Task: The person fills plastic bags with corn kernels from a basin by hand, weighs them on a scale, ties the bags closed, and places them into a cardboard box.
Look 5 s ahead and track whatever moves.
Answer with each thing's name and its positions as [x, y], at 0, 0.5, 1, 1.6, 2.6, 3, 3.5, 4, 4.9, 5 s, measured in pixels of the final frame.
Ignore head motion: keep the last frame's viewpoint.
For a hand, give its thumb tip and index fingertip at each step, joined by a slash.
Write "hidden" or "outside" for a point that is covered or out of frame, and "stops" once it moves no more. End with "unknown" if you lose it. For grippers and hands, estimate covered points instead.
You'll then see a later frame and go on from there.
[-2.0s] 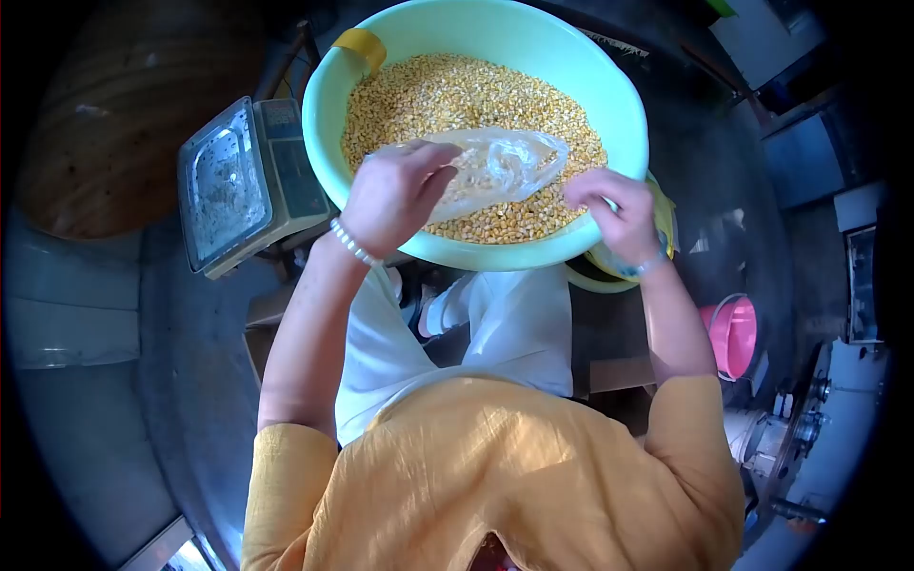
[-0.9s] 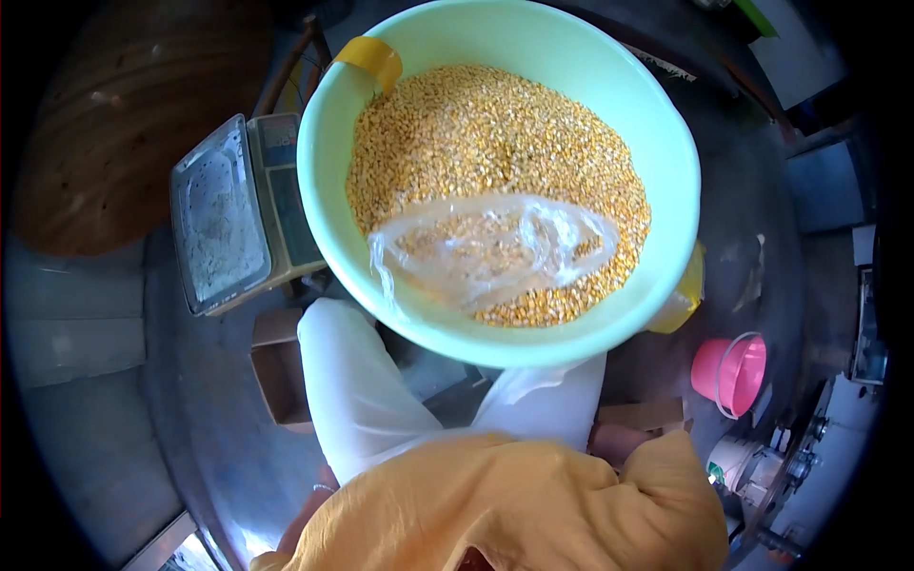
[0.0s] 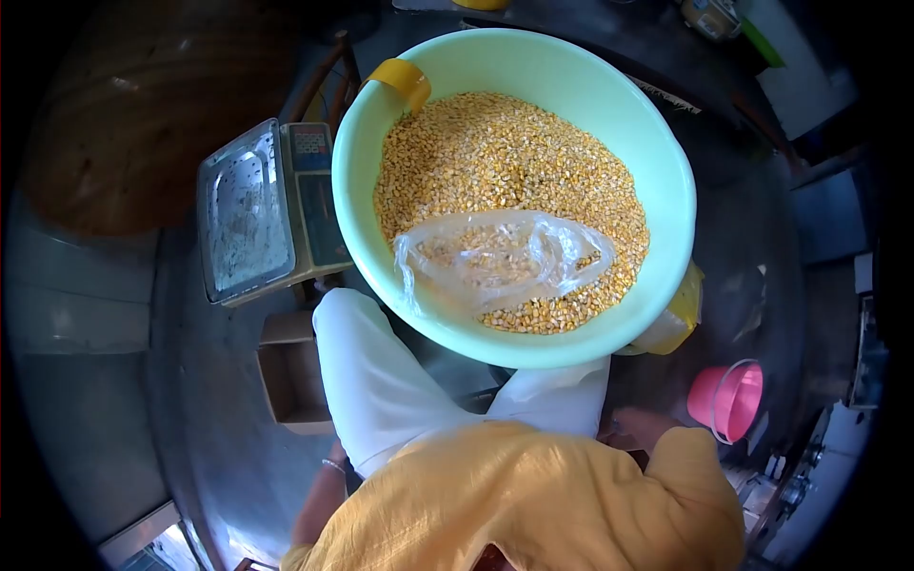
clear plastic bag: [500, 258] [500, 258] [500, 253] [514, 260] [517, 258] [516, 249] [503, 243] stops
large long cardboard box: [635, 450] [635, 450] [635, 450] [635, 450] [633, 447] [683, 425] [797, 288] [124, 555] [107, 415] [112, 405]
left hand: [360, 432]/[357, 436] [397, 321]/[357, 277] [438, 245]/[434, 223] [463, 263]/[459, 247] [465, 266]/[459, 252] [472, 275]/[459, 264] [411, 306]/[396, 285] [305, 434]/[303, 416] [341, 401]/[334, 404] [345, 396]/[344, 399]
right hand: [600, 434]/[601, 432] [601, 395]/[585, 386] [514, 293]/[513, 281] [714, 361]/[718, 351] [613, 464]/[615, 463] [684, 463]/[683, 462] [812, 397]/[823, 384] unknown

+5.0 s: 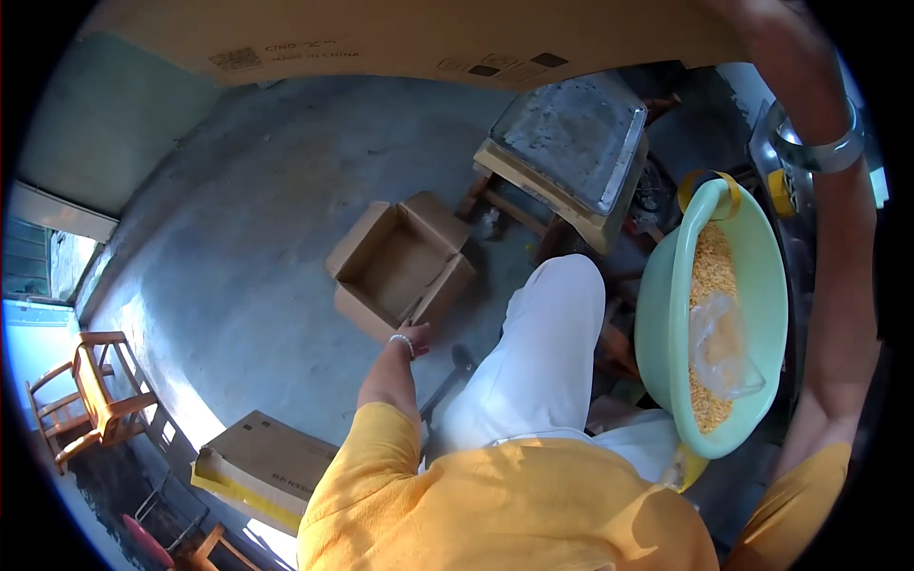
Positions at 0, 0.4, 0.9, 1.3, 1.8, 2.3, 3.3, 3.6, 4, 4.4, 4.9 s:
large long cardboard box: [428, 37] [407, 56] [285, 120] [347, 189] [373, 234] [381, 285] [400, 289] [377, 286] [378, 289] [414, 296] [422, 275]
small square cardboard box: [400, 267] [393, 268] [329, 375] [330, 371] [318, 379] [239, 357] [279, 372] stops
left hand: [429, 322]/[412, 320] [393, 318]/[398, 328] [333, 416]/[339, 422] [366, 366]/[344, 366] [381, 364]/[375, 371] [269, 362]/[272, 367] [324, 342]/[308, 331] [314, 309]/[287, 291] [417, 336]/[413, 309] [435, 343]/[443, 332] [424, 348]/[418, 311]
right hand: outside outside [436, 96]/[435, 99] [417, 255]/[425, 248] [456, 290]/[458, 290] [472, 307]/[465, 307] [577, 384]/[568, 374] [589, 390]/[582, 381] [595, 382]/[588, 374] [598, 382]/[593, 375] [629, 378]/[624, 369]

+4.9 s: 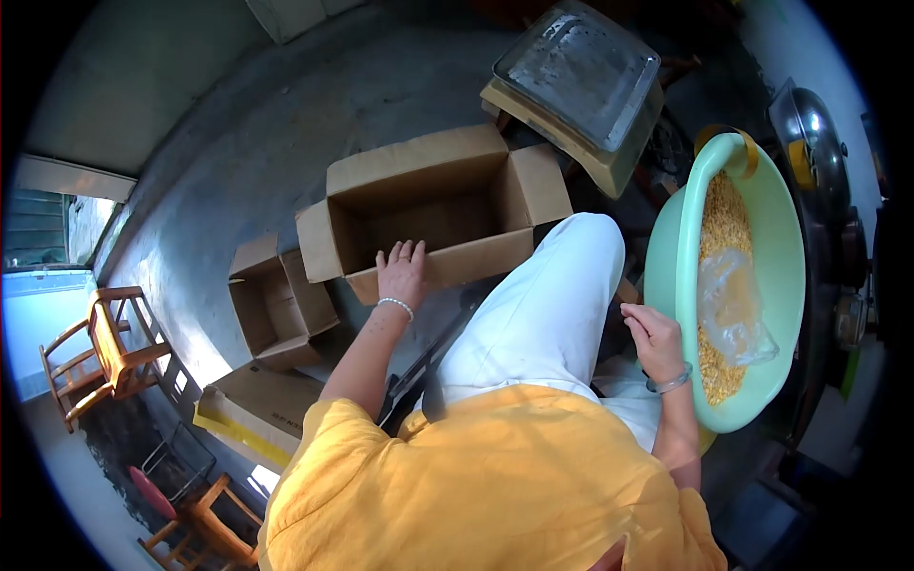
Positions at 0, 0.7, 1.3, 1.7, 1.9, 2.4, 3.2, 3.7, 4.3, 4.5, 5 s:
clear plastic bag: [733, 308] [733, 308] [733, 308] [733, 308] [733, 308] [736, 305] [727, 312] [727, 317] [725, 308] [726, 308] [708, 306]
large long cardboard box: [428, 211] [433, 209] [430, 203] [444, 204] stops
left hand: [425, 281]/[420, 243] [411, 270]/[406, 268] [426, 270]/[415, 253] [458, 258]/[451, 221] [542, 233]/[548, 208] [734, 291]/[749, 244] [722, 285]/[744, 250] [717, 284]/[737, 259] [714, 278]/[722, 252] [715, 278]/[723, 253] [717, 279]/[725, 260]
right hand: [631, 320]/[625, 309] [639, 342]/[635, 330] [647, 354]/[645, 342] [689, 373]/[692, 362] [721, 376]/[725, 367] [742, 331]/[751, 315] [748, 320]/[760, 317] [723, 316]/[720, 308] [775, 320]/[767, 323] [792, 315]/[784, 314] [725, 282]/[720, 279]

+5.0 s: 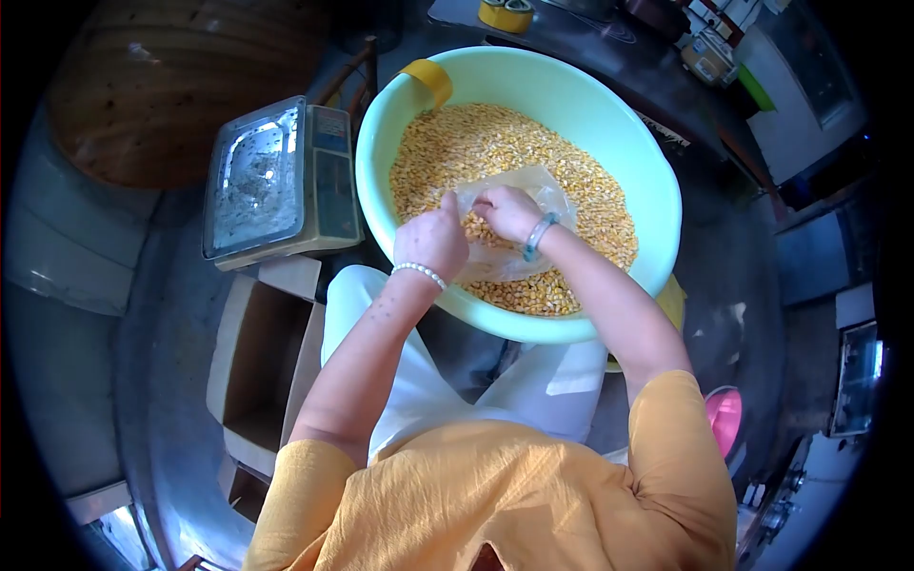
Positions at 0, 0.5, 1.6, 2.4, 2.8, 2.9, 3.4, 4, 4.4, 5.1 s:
clear plastic bag: [496, 240] [502, 229] [507, 232] [503, 231] [501, 231] [503, 231] [507, 228] stops
left hand: [450, 229]/[447, 202] [449, 228]/[447, 200] [461, 227]/[451, 199] [449, 221]/[446, 188] [453, 226]/[455, 201] [455, 227]/[456, 203] [460, 225]/[453, 203] [469, 217]/[452, 221] [466, 222]/[451, 218] [450, 222]/[443, 192]
right hand: [481, 209]/[479, 209] [534, 245]/[518, 242] [545, 204]/[552, 209] [477, 193]/[478, 202] [515, 190]/[510, 193] [519, 191]/[515, 192] [528, 229]/[524, 226] [561, 196]/[566, 192] [546, 210]/[552, 210] [576, 180]/[575, 189]

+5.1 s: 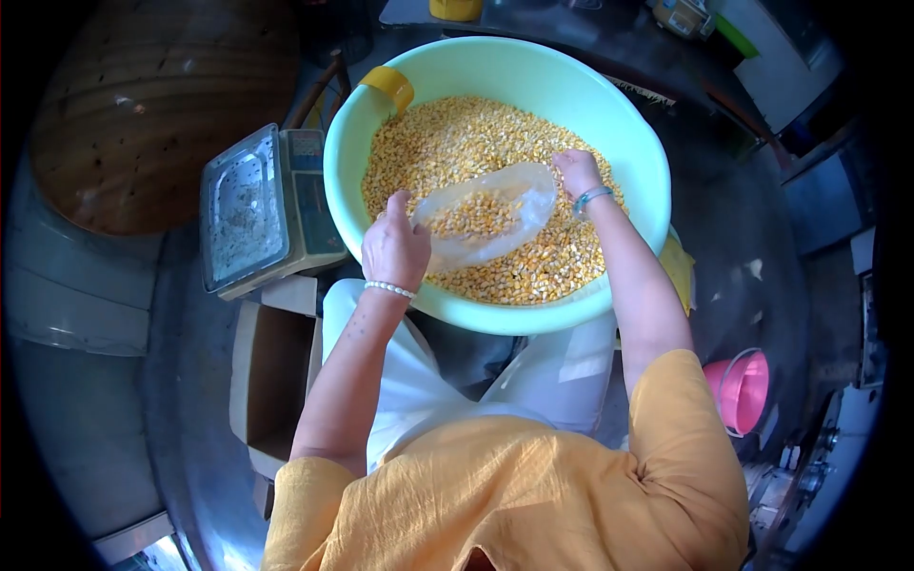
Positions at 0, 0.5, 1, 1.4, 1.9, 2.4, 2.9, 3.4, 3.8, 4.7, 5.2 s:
left hand: [416, 225]/[404, 196] [414, 223]/[406, 196] [414, 225]/[409, 196] [415, 227]/[409, 198] [423, 223]/[411, 200] [424, 223]/[413, 203] [430, 229]/[418, 204] [429, 228]/[416, 204] [428, 226]/[416, 203] [416, 212]/[411, 212] [423, 215]/[417, 216]
right hand: [550, 159]/[552, 168] [442, 215]/[453, 224] [426, 205]/[423, 206] [519, 199]/[520, 204] [527, 203]/[520, 203] [530, 187]/[529, 195] [561, 167]/[565, 167] [530, 203]/[541, 203] [536, 200]/[547, 202] [447, 185]/[448, 191] [493, 172]/[497, 180]

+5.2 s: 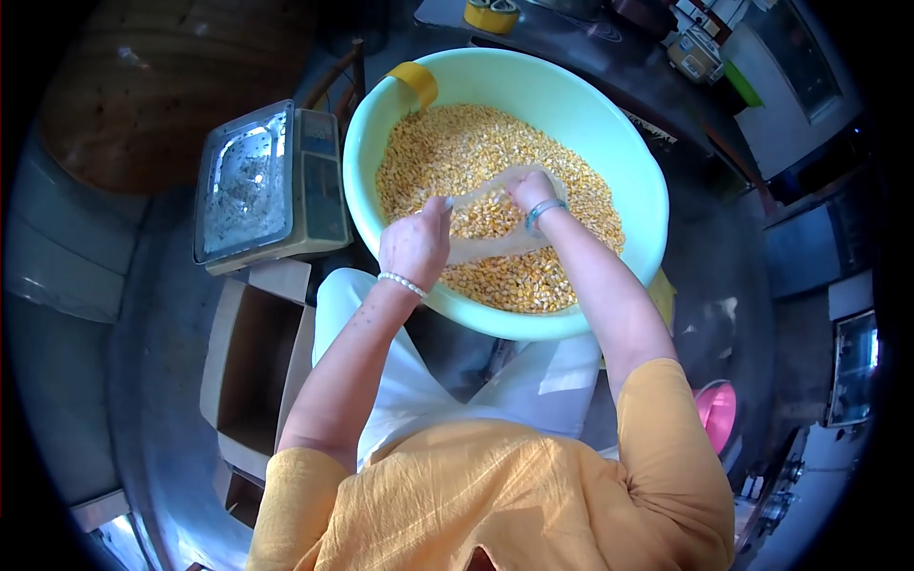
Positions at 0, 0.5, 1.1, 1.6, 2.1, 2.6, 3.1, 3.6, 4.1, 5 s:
right hand: [507, 183]/[509, 191] [526, 250]/[501, 251] [554, 199]/[555, 194] [533, 220]/[542, 222] [554, 197]/[555, 206] [471, 209]/[478, 215] [484, 203]/[484, 200] [548, 216]/[546, 216] [579, 181]/[576, 176] [539, 220]/[545, 220]

